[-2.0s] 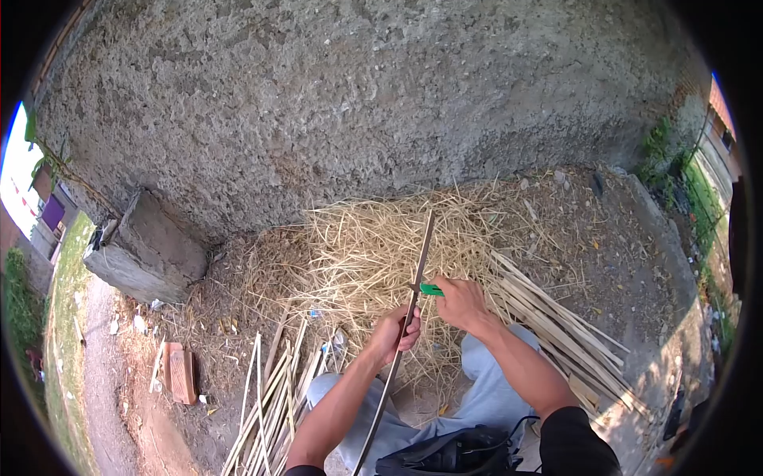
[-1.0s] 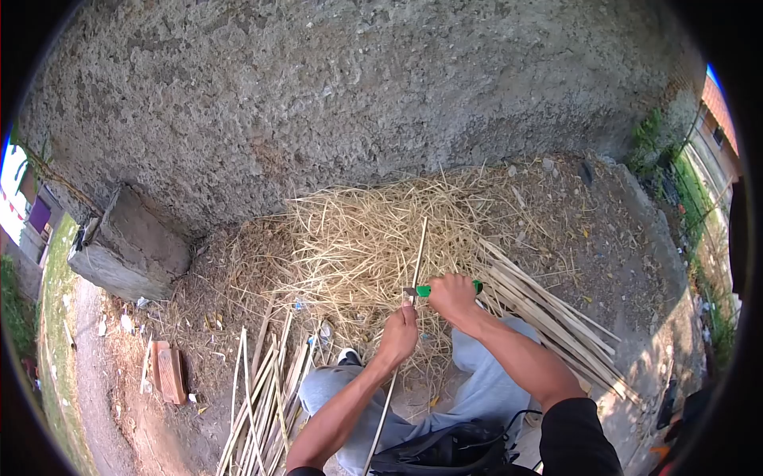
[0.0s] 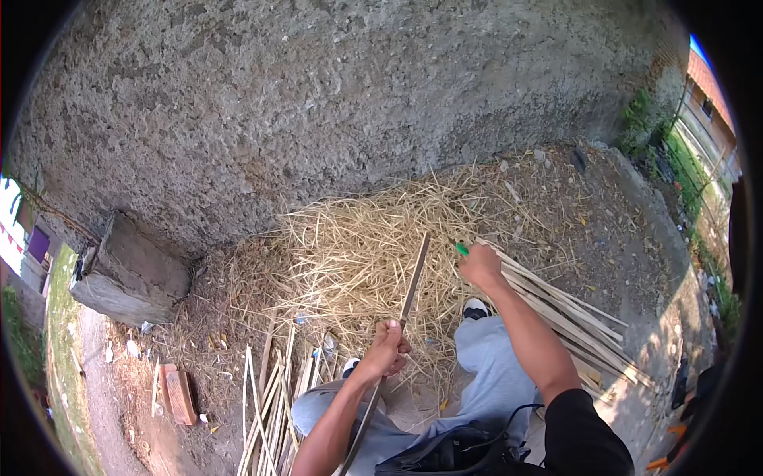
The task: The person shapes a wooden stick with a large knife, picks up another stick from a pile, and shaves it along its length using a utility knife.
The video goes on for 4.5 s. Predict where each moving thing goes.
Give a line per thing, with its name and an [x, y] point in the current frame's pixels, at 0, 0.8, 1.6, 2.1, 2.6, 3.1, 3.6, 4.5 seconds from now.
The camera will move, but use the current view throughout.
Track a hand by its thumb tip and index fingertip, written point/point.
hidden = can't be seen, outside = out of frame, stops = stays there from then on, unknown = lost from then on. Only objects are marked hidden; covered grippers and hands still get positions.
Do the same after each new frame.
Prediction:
green utility knife: [469, 253] [432, 301] [432, 300] [445, 270] [469, 250] [423, 294] [426, 305] [493, 267]
left hand: [398, 321]/[400, 334] [390, 320]/[398, 334] [393, 316]/[401, 332] [396, 330]/[403, 349] [388, 321]/[393, 341] [398, 328]/[389, 331] [401, 322]/[397, 338] [398, 348]/[396, 363]
right hand: [466, 261]/[470, 259] [433, 301]/[433, 300] [428, 300]/[430, 302] [439, 269]/[441, 271] [465, 257]/[470, 256] [420, 298]/[418, 295] [420, 307]/[422, 308] [486, 263]/[485, 262]

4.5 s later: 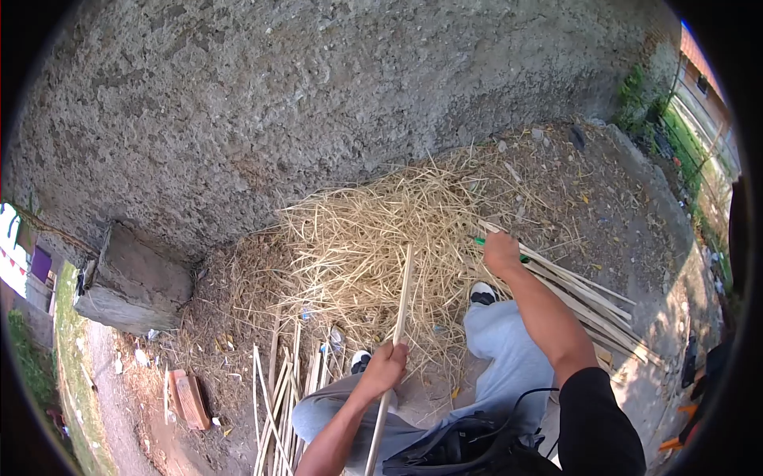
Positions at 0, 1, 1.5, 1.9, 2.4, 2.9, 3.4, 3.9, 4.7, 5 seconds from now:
long flat bamboo strip: [393, 357] [400, 330] [401, 331] [398, 327] [404, 322] [401, 333] [403, 345] [393, 349] [391, 328] [392, 328]
green utility knife: [498, 250] [436, 270] [436, 275] [436, 274] [437, 273] [438, 276] [452, 248] [491, 244] [433, 274] [432, 274]
left hand: [405, 340]/[404, 355] [405, 289]/[412, 301] [408, 293]/[405, 304] [402, 290]/[409, 305] [401, 284]/[415, 299] [402, 292]/[411, 312] [410, 312]/[416, 336] [401, 311]/[406, 334] [396, 278]/[403, 297] [394, 279]/[402, 300]
right hand: [491, 246]/[490, 244] [431, 272]/[433, 273] [432, 276]/[433, 278] [436, 275]/[437, 277] [435, 275]/[434, 276] [432, 274]/[435, 276] [445, 244]/[447, 249] [481, 243]/[480, 243] [428, 277]/[427, 280] [428, 277]/[428, 279]

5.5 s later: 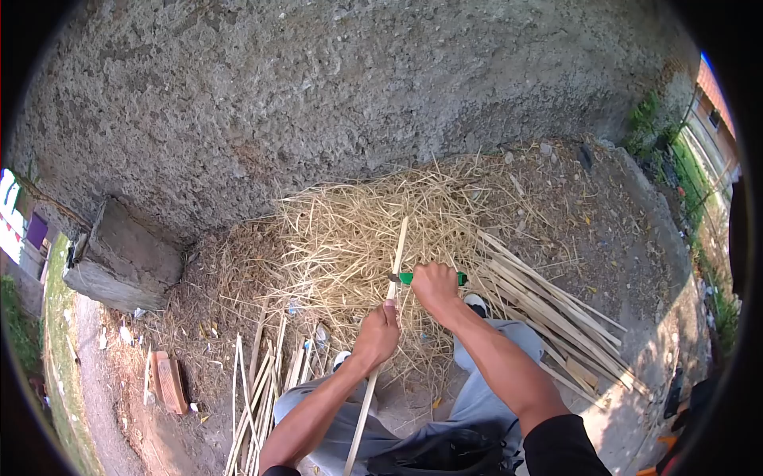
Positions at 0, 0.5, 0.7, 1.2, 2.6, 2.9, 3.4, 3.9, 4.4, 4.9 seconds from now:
long flat bamboo strip: [381, 345] [396, 356] [366, 344] [370, 332] [377, 329] [382, 330] [402, 355] [379, 337] [387, 342] [363, 333]
green utility knife: [427, 278] [486, 256] [470, 257] [420, 265] [420, 290] [424, 283] [481, 247] [429, 268] [427, 284] [451, 252]
left hand: [390, 300]/[391, 320] [400, 333]/[396, 353] [382, 307]/[384, 331] [392, 289]/[385, 300] [380, 298]/[390, 318] [382, 300]/[391, 321] [399, 333]/[401, 357] [405, 318]/[401, 329] [400, 327]/[395, 333] [377, 318]/[364, 316]
right hand: [422, 279]/[424, 279] [475, 251]/[474, 251] [466, 255]/[468, 254] [421, 268]/[419, 266] [417, 290]/[418, 291] [419, 281]/[422, 282] [472, 245]/[471, 244] [429, 270]/[427, 269] [424, 284]/[425, 286] [450, 257]/[452, 255]

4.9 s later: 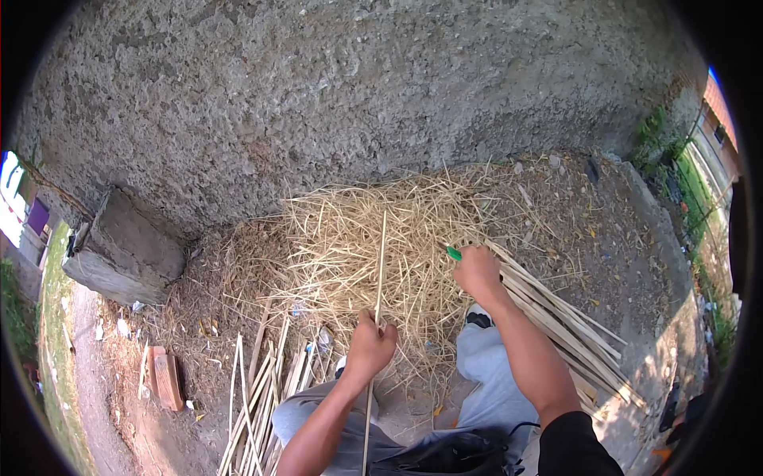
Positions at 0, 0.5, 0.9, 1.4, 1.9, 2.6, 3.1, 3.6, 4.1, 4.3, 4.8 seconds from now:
long flat bamboo strip: [376, 340] [386, 343] [397, 343] [401, 343] [401, 343] [402, 340] [411, 337] [402, 340] [397, 343] [398, 343] [391, 349]
green utility knife: [465, 261] [424, 301] [447, 288] [447, 283] [450, 284] [444, 287] [452, 281] [448, 278] [442, 298] [441, 300] [436, 296]
left hand: [390, 325]/[377, 322] [400, 323]/[388, 321] [422, 327]/[411, 334] [429, 329]/[418, 335] [430, 323]/[419, 335] [431, 326]/[417, 334] [422, 314]/[422, 320] [421, 321]/[420, 341] [417, 322]/[401, 336] [419, 322]/[403, 337] [423, 317]/[409, 338]
right hand: [464, 266]/[465, 264] [422, 304]/[419, 303] [426, 261]/[426, 272] [423, 267]/[418, 277] [442, 248]/[431, 262] [415, 275]/[417, 281] [422, 271]/[430, 282] [428, 278]/[428, 280] [433, 302]/[440, 300] [435, 303]/[441, 304] [429, 298]/[434, 298]

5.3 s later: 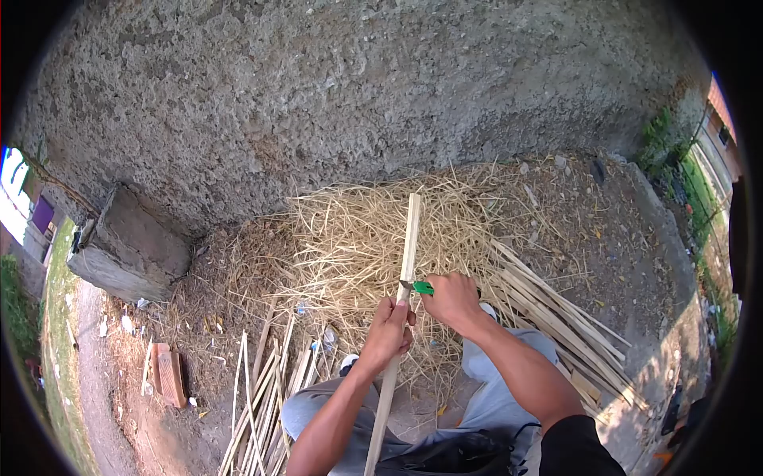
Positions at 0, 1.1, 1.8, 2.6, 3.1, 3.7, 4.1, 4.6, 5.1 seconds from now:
long flat bamboo strip: [397, 336] [392, 340] [396, 352] [403, 362] [397, 370] [376, 352] [392, 347] [391, 345] [395, 341]
green utility knife: [436, 290] [444, 291] [445, 287] [465, 267] [463, 269] [508, 267] [445, 265] [441, 284] [438, 289]
left hand: [402, 299]/[409, 312] [403, 302]/[402, 321] [405, 316]/[401, 333] [416, 332]/[411, 350] [411, 337]/[405, 356] [382, 340]/[380, 364] [405, 321]/[405, 329] [414, 309]/[414, 326] [410, 309]/[407, 326]
right hand: [426, 290]/[431, 291] [436, 291]/[441, 293] [438, 285]/[440, 288] [462, 263]/[462, 267] [458, 264]/[459, 268] [500, 266]/[501, 265] [444, 269]/[440, 265] [433, 287]/[434, 284] [432, 286]/[432, 288]

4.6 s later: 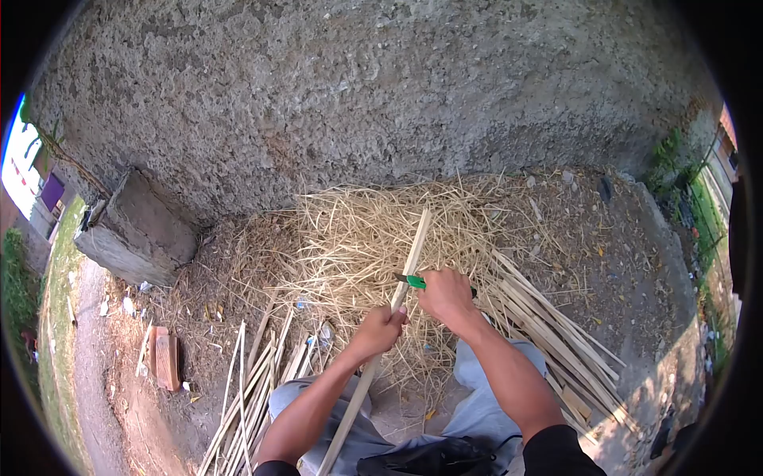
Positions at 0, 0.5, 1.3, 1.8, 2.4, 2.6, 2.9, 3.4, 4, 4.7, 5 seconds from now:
long flat bamboo strip: [380, 340] [385, 337] [396, 356] [390, 331] [383, 325] [379, 328] [378, 342] [383, 348] [380, 326] stops
green utility knife: [434, 286] [431, 291] [468, 262] [491, 255] [429, 284] [428, 287] [425, 287] [483, 263] [429, 283] [431, 280] [421, 289]
left hand: [406, 308]/[404, 324] [402, 308]/[398, 323] [412, 340]/[404, 357] [405, 315]/[402, 334] [397, 298]/[392, 317] [405, 315]/[390, 323] [404, 340]/[392, 332] [399, 360]/[386, 354] [405, 321]/[391, 322] [404, 328]/[391, 328] [403, 322]/[387, 321]
right hand: [426, 288]/[427, 286] [425, 288]/[426, 289] [468, 258]/[468, 262] [484, 261]/[488, 258] [426, 284]/[426, 287] [423, 286]/[424, 289] [424, 281]/[426, 284] [473, 260]/[473, 259] [425, 282]/[426, 281] [430, 281]/[428, 283] [417, 289]/[416, 290]

